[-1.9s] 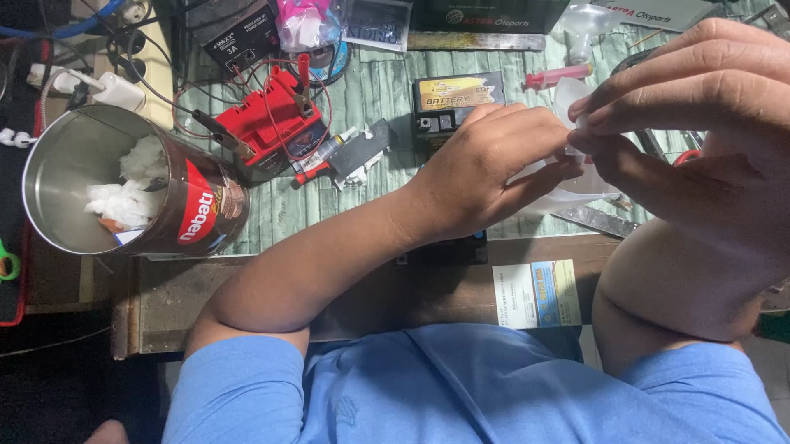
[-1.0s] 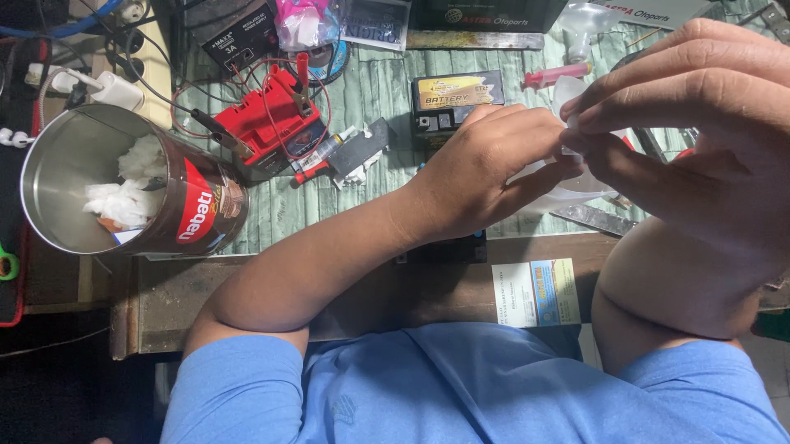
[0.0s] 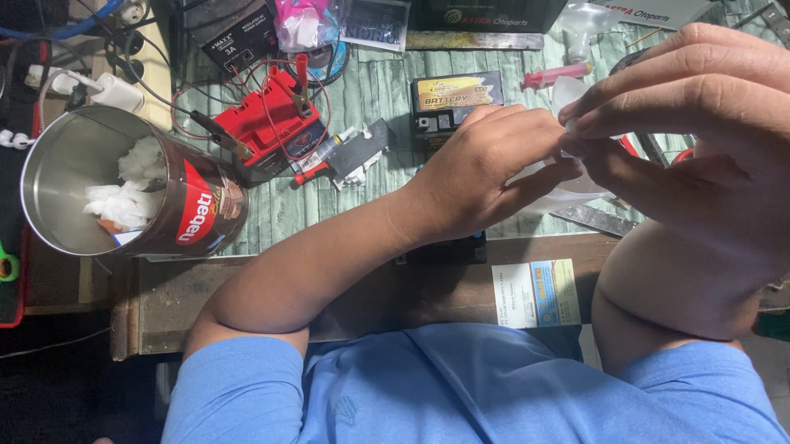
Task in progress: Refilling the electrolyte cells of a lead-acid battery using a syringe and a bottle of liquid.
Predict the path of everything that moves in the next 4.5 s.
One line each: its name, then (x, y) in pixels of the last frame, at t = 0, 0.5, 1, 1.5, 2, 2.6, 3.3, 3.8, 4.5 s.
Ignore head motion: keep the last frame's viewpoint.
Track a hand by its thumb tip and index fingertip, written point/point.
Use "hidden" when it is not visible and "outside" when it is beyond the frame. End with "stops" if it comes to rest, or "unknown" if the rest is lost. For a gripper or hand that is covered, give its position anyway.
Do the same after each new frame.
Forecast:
right hand: (559, 140)/(579, 123) (561, 139)/(578, 120) (564, 142)/(582, 120) (563, 140)/(574, 122) (564, 145)/(575, 120) (559, 156)/(570, 125) (558, 161)/(567, 128) (558, 158)/(571, 126) (564, 153)/(568, 126)

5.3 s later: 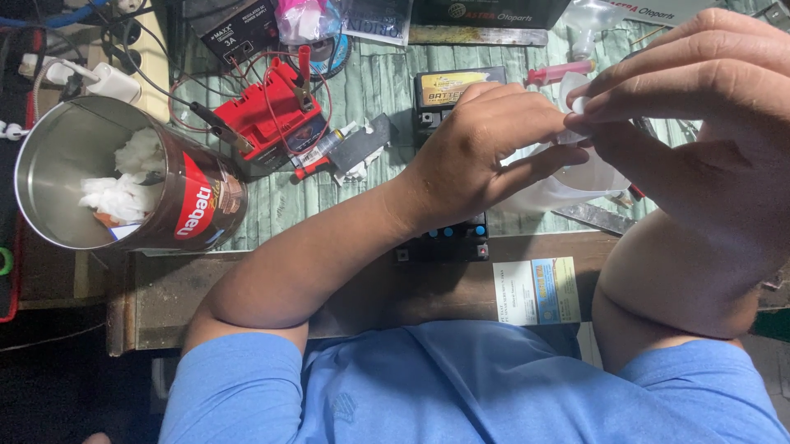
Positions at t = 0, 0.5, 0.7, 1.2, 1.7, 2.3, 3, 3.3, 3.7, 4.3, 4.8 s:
clear syringe with white plunger: (571, 131) (597, 183) (608, 214) (504, 209) (493, 205) (492, 205) (493, 194) (491, 194) (487, 197) (491, 203) (589, 191)
left hand: (576, 160)/(579, 139) (589, 187)/(599, 166) (570, 207)/(588, 186) (489, 224)/(483, 215) (481, 216)/(481, 216) (491, 222)/(486, 214) (484, 198)/(472, 200) (482, 197)/(466, 197) (486, 201)/(466, 196) (492, 206)/(474, 203) (582, 201)/(577, 184)
right hand: (563, 118)/(588, 104) (613, 219)/(640, 211) (632, 243)/(711, 281) (514, 216)/(535, 181) (505, 199)/(513, 190) (509, 204)/(511, 192) (514, 191)/(515, 194) (514, 194)/(511, 199) (510, 203)/(500, 203) (518, 203)/(505, 200) (635, 215)/(607, 182)

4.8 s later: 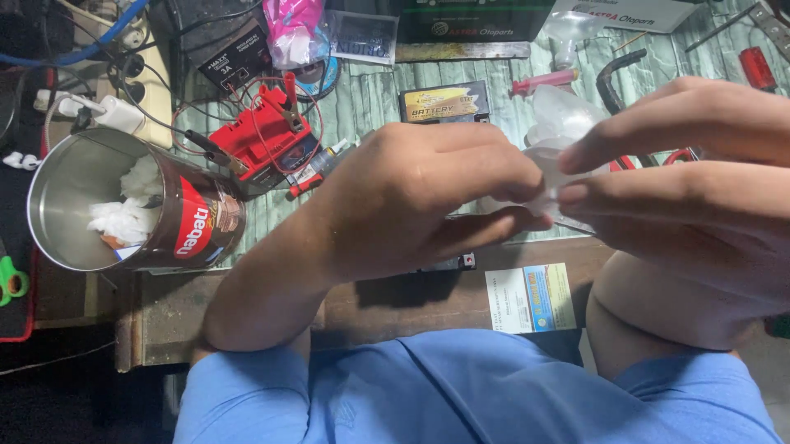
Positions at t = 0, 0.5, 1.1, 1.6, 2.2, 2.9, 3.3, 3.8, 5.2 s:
clear syringe with white plunger: (547, 205) (609, 164) (580, 141) (577, 140) (573, 144) (571, 145) stops
left hand: (538, 215)/(532, 199) (609, 171)/(610, 154) (578, 157)/(588, 133) (579, 151)/(591, 129) (579, 161)/(593, 130) (578, 161)/(589, 132) (578, 161)/(590, 135) stops
right hand: (594, 226)/(563, 196) (638, 209)/(640, 169) (588, 177)/(594, 133) (578, 159)/(583, 128) (574, 160)/(579, 132) (569, 159)/(577, 131) (571, 158)/(574, 130) (574, 153)/(572, 133) (574, 164)/(572, 140)

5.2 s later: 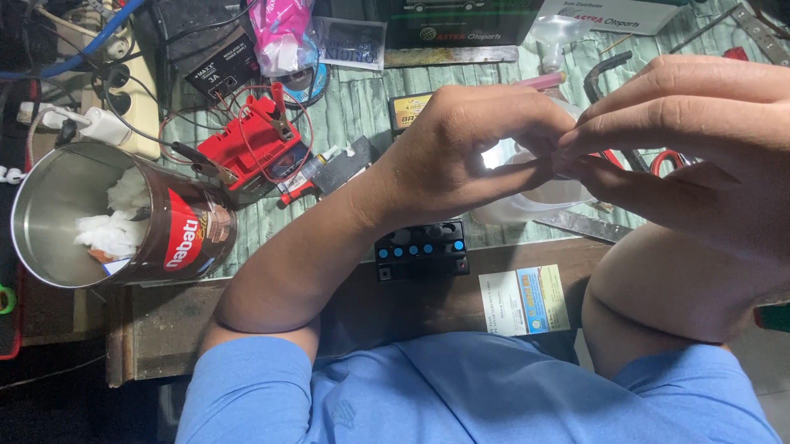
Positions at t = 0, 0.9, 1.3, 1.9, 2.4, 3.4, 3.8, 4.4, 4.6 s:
clear syringe with white plunger: (557, 154) (559, 152) (560, 153) (557, 149) (555, 133) stops
left hand: (566, 167)/(578, 141) (569, 164)/(575, 141) (569, 164)/(576, 144) (567, 161)/(568, 146) (566, 159)/(553, 145) (560, 161)/(548, 144) stops
right hand: (561, 168)/(558, 144) (560, 173)/(560, 132) (558, 167)/(560, 134) (552, 171)/(561, 128) (553, 145)/(572, 109) (572, 127)/(605, 102) (569, 124)/(606, 102) (577, 117)/(605, 114) (558, 129)/(590, 109)

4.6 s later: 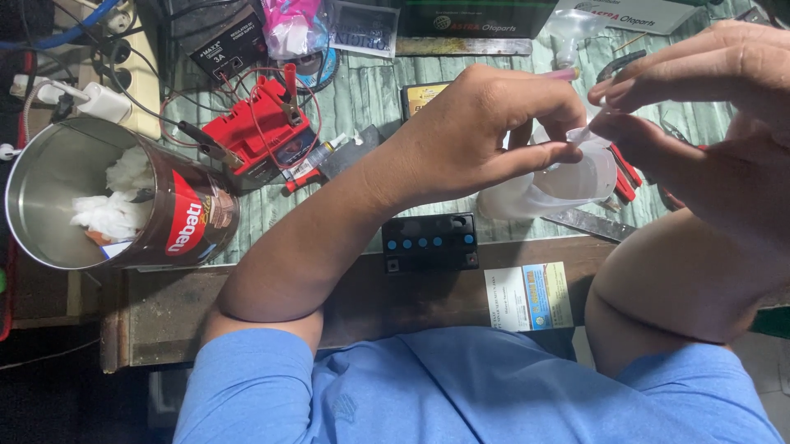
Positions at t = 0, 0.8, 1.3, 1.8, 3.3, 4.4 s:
clear syringe with white plunger: (585, 130) (621, 125) (612, 129) (594, 125) (504, 214) (485, 216)
left hand: (581, 159)/(573, 139) (594, 147)/(603, 119) (582, 160)/(569, 134) (567, 163)/(536, 148) (501, 239)/(511, 203) (483, 231)/(498, 207)
right hand: (584, 121)/(620, 102) (612, 146)/(678, 81) (600, 155)/(707, 84) (581, 144)/(700, 71) (502, 230)/(549, 203) (482, 227)/(501, 218)

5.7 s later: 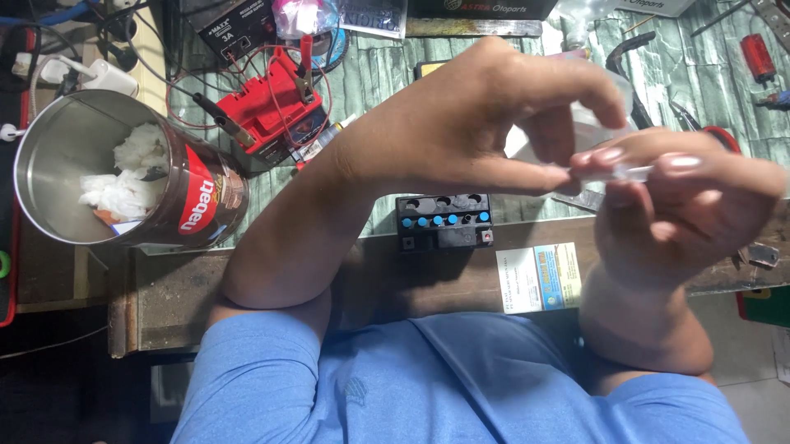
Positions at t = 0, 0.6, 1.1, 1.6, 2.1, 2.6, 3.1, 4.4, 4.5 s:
clear syringe with white plunger: (617, 174) (643, 79) (620, 90) (614, 90) (618, 92) (625, 90) (629, 90) (632, 88) (632, 82)
left hand: (585, 188)/(614, 138) (637, 108)/(666, 40) (605, 116)/(630, 61) (599, 116)/(612, 74) (606, 121)/(606, 86) (599, 122)/(606, 91) (597, 124)/(607, 94) (604, 128)/(598, 111) (612, 126)/(602, 109)
right hand: (613, 176)/(676, 172) (654, 57)/(688, 61) (616, 78)/(652, 68) (621, 68)/(653, 58) (633, 65)/(683, 41) (657, 60)/(711, 36) (667, 67)/(710, 39) (656, 65)/(699, 26) (648, 80)/(688, 22)

